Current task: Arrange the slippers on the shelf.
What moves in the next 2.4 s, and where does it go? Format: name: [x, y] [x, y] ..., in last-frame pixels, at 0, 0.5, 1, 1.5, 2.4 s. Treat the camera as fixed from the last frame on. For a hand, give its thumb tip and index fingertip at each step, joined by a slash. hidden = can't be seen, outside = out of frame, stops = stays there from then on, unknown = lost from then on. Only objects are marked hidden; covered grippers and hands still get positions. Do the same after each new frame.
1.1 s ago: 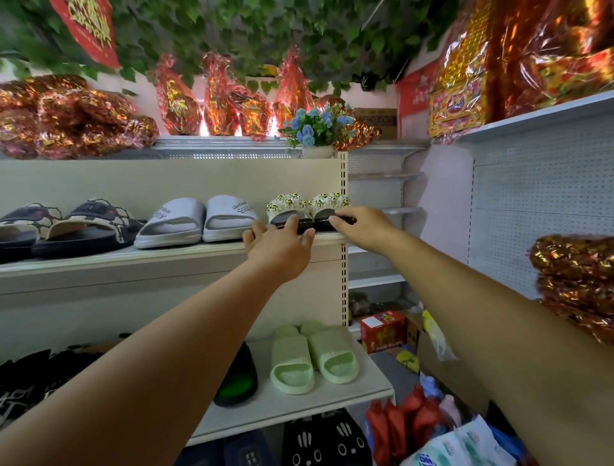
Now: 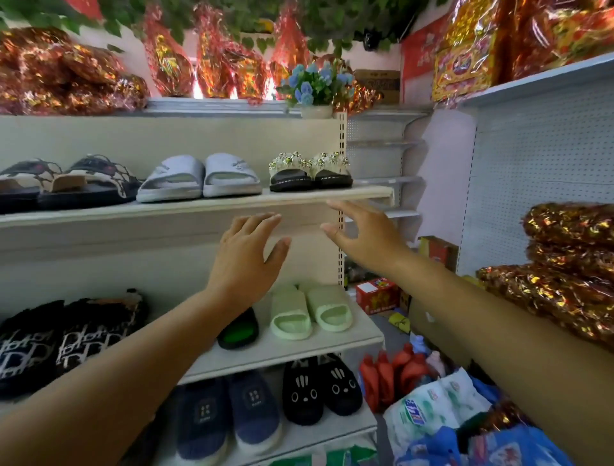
blue corduroy slipper: [254, 408] [254, 408] [254, 408] [254, 408] [241, 402]
left hand: [287, 235]/[279, 216] [189, 348]/[175, 328] [185, 362]/[181, 343] [191, 465]/[186, 441] [199, 463]/[182, 435]
right hand: [325, 225]/[327, 202] [252, 339]/[262, 318] [234, 350]/[241, 335] [243, 447]/[257, 423] [237, 447]/[258, 413]

